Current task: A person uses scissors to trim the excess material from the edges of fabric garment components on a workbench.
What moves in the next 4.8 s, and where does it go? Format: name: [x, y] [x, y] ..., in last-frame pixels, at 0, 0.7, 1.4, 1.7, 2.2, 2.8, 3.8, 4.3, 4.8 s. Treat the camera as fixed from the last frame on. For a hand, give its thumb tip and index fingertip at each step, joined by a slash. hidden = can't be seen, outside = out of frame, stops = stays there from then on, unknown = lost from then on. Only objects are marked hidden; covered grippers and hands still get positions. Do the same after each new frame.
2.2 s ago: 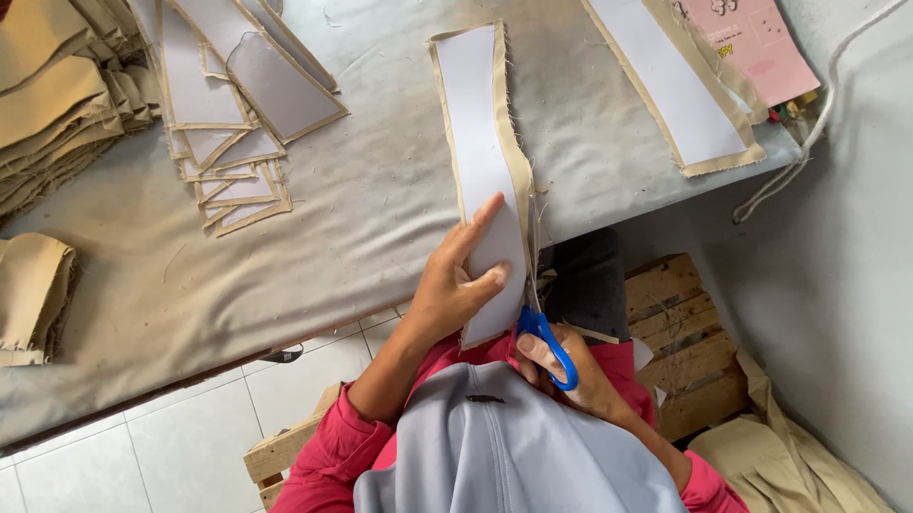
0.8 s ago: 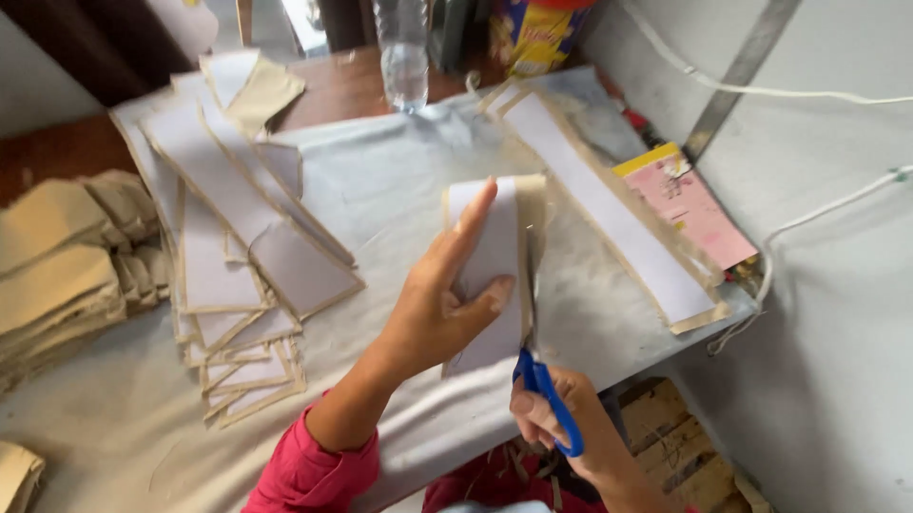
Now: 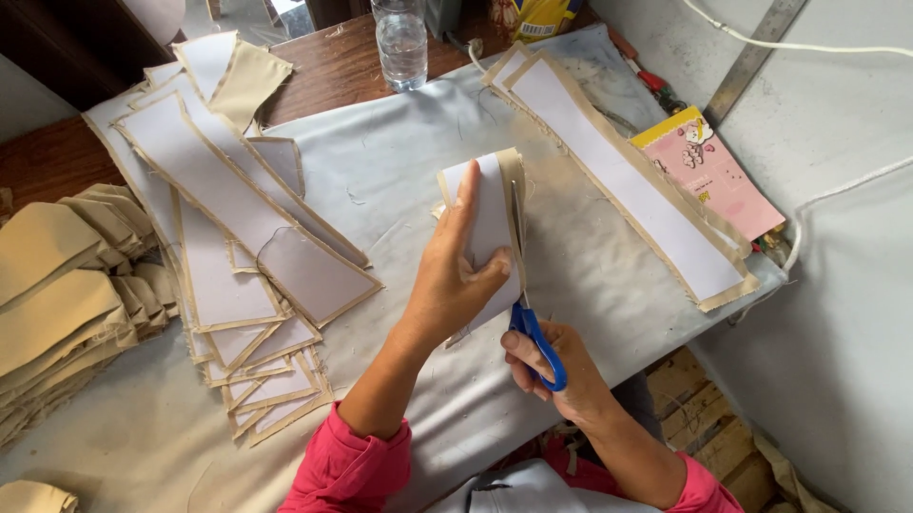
blue-handled scissors: [524, 306] [522, 313] [513, 312] [529, 301] [528, 309] [540, 336] [542, 343] [532, 332] [529, 316]
white and beige collar piece: [489, 221] [479, 226] [474, 225] [497, 223] [491, 235] [489, 253] [483, 242] [486, 240] [489, 264]
left hand: [496, 256]/[472, 165] [483, 247]/[463, 164] [477, 246]/[455, 161] [496, 264]/[484, 172] [500, 241]/[489, 189] [492, 269]/[480, 166] [494, 276]/[489, 170] [498, 270]/[486, 170] [489, 270]/[490, 171]
right hand: [502, 336]/[518, 365] [500, 339]/[510, 372] [487, 342]/[513, 373] [510, 332]/[518, 371] [505, 341]/[511, 374] [509, 353]/[522, 379] [512, 354]/[500, 375] [505, 353]/[521, 385] [512, 347]/[522, 381]

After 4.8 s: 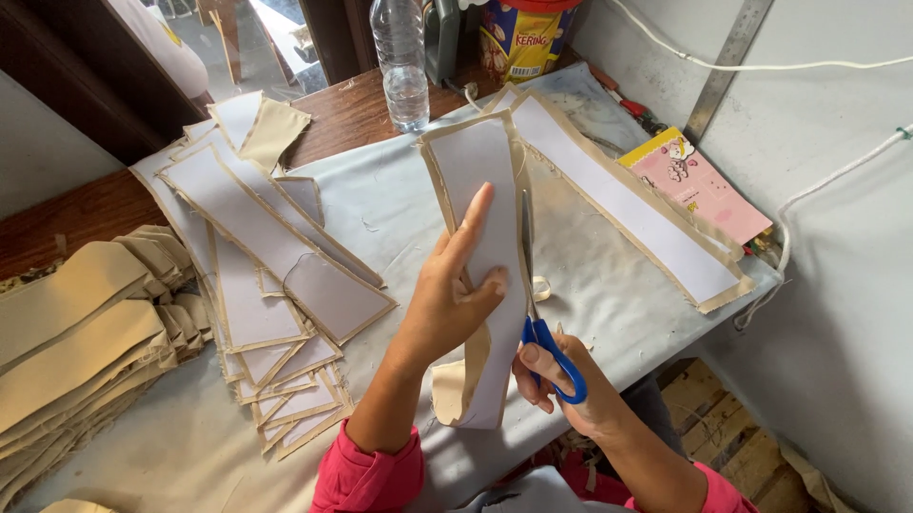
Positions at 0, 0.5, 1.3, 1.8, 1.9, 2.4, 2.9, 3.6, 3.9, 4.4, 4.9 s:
blue-handled scissors: [534, 319] [527, 320] [528, 313] [546, 294] [544, 299] [546, 296] [544, 294] [552, 284] [551, 287] [584, 275] [508, 242]
white and beige collar piece: [492, 271] [493, 283] [494, 310] [507, 315] [509, 314] [512, 314] [509, 315] [516, 320] [516, 320] [502, 318] [401, 336]
left hand: [493, 277]/[488, 190] [498, 257]/[482, 194] [486, 271]/[487, 195] [505, 284]/[512, 207] [502, 283]/[508, 205] [510, 279]/[515, 211] [504, 277]/[513, 210] [509, 288]/[525, 222] [511, 288]/[526, 219] [498, 287]/[504, 216] [364, 292]/[260, 248]
right hand: [519, 347]/[531, 381] [506, 346]/[525, 383] [503, 335]/[524, 378] [525, 317]/[540, 369] [526, 323]/[523, 360] [523, 316]/[526, 351] [519, 317]/[536, 358] [532, 303]/[529, 343] [530, 312]/[533, 358] [558, 300]/[554, 329] [522, 263]/[536, 261]

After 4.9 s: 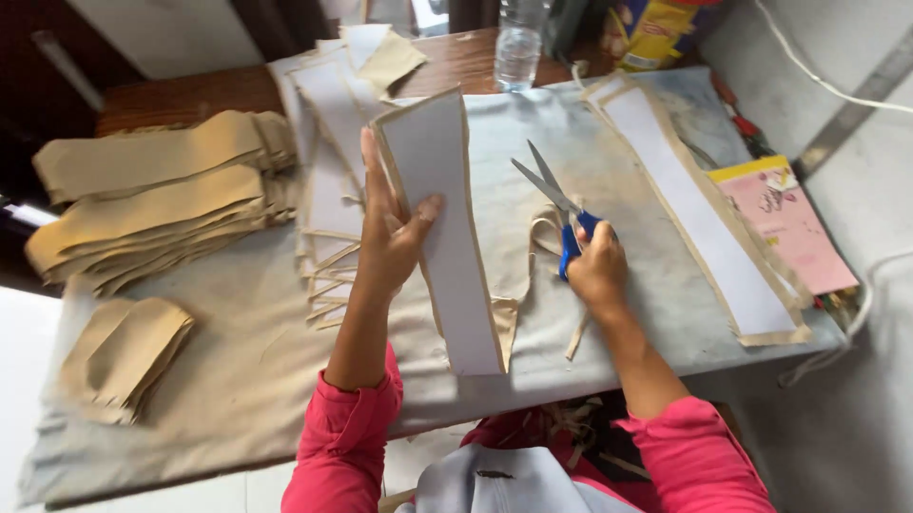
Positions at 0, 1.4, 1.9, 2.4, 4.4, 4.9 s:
blue-handled scissors: [569, 214] [684, 412] [664, 388] [689, 418] hidden hidden
white and beige collar piece: [449, 242] hidden hidden [332, 152] [320, 150] [334, 183]
right hand: [577, 236]/[591, 239] [658, 440]/[637, 445] [640, 414]/[621, 422] [663, 443]/[644, 445] unknown

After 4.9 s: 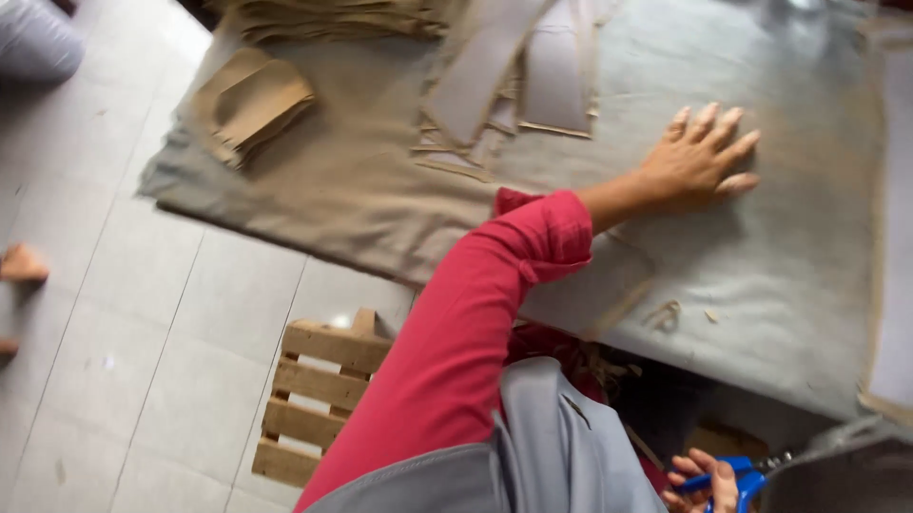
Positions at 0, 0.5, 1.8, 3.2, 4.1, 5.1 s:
blue-handled scissors: hidden [771, 512] outside [710, 503] [757, 383] [640, 341]
white and beige collar piece: [896, 228] [896, 228] [899, 230] [684, 91] [560, 168] [547, 183]
long beige fabric offcut: [638, 289] [625, 298] [715, 403] [715, 403] hidden hidden
left hand: [751, 177]/[756, 125] [703, 442]/[733, 425] outside [626, 142]/[615, 121] [687, 195]/[710, 225] [659, 236]/[680, 236]

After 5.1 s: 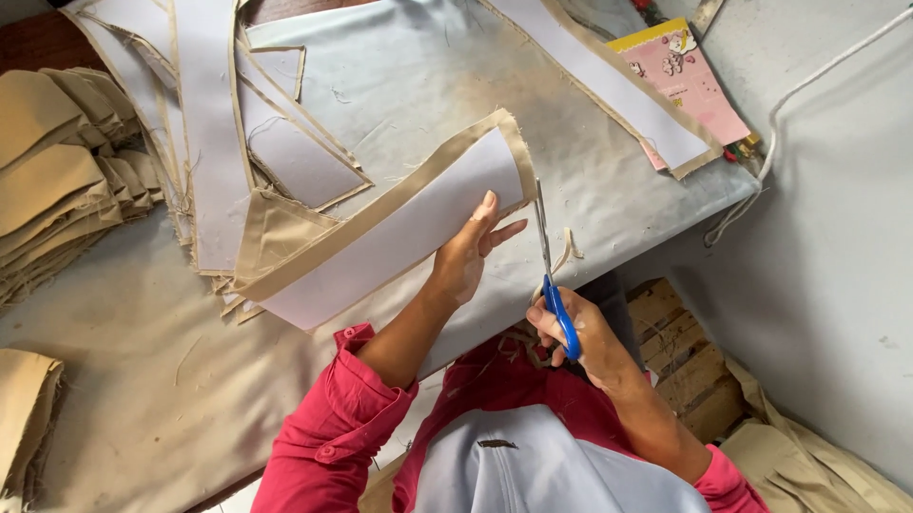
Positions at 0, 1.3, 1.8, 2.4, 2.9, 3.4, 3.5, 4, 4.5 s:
blue-handled scissors: [549, 282] [546, 284] [552, 274] [554, 283] [558, 271] [565, 269] [566, 270] [571, 269] [620, 285]
white and beige collar piece: [382, 228] [388, 227] [402, 230] [404, 232] [409, 238] [412, 239] [415, 240] [415, 250] [436, 19]
left hand: [495, 202]/[506, 189] [491, 214]/[506, 202] [514, 212]/[514, 208] [500, 213]/[507, 206] [497, 217]/[509, 208] [511, 240]/[520, 222] [514, 244]/[524, 226] [519, 240]/[530, 225] [497, 93]/[494, 67]
right hand: [527, 309]/[536, 316] [525, 311]/[538, 333] [532, 300]/[536, 323] [533, 311]/[541, 335] [538, 297]/[540, 321] [546, 299]/[550, 324] [547, 300]/[552, 325] [553, 298]/[556, 324] [598, 316]/[598, 339]

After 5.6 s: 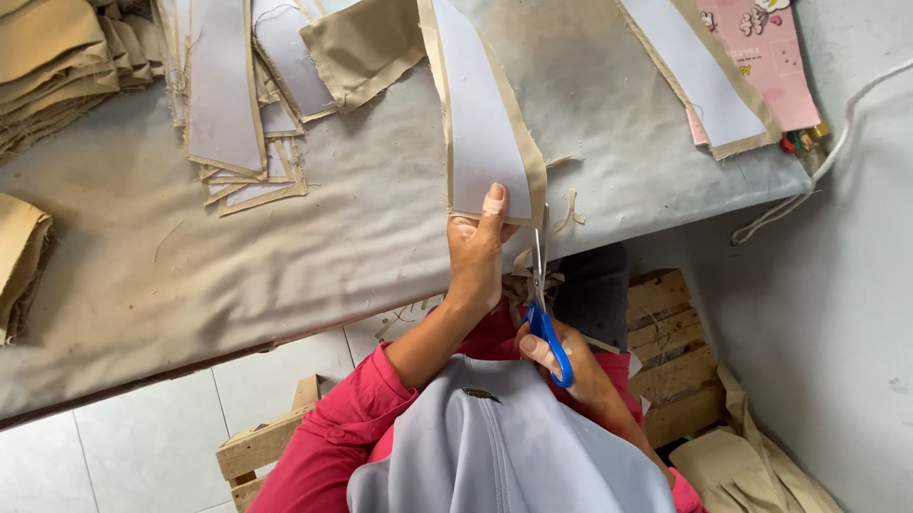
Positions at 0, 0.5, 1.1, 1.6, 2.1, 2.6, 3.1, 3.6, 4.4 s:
blue-handled scissors: [539, 302] [541, 297] [537, 302] [532, 295] [531, 298] [548, 267] [546, 246] [548, 252] [545, 255]
white and beige collar piece: [468, 86] [483, 95] [473, 94] [474, 104] [469, 104] [504, 72] [508, 66] [516, 64] [537, 91]
left hand: [501, 181]/[503, 175] [511, 191]/[514, 187] [495, 191]/[500, 189] [497, 212]/[495, 205] [494, 213]/[491, 204] [507, 105]/[514, 24] [516, 141]/[525, 16] [517, 136]/[527, 4] [530, 153]/[549, 34]
right hand: [519, 337]/[516, 345] [525, 332]/[524, 348] [517, 336]/[537, 361] [513, 320]/[517, 343] [508, 325]/[525, 356] [520, 300]/[534, 319] [516, 282]/[521, 294] [521, 282]/[522, 305] [518, 275]/[519, 304]

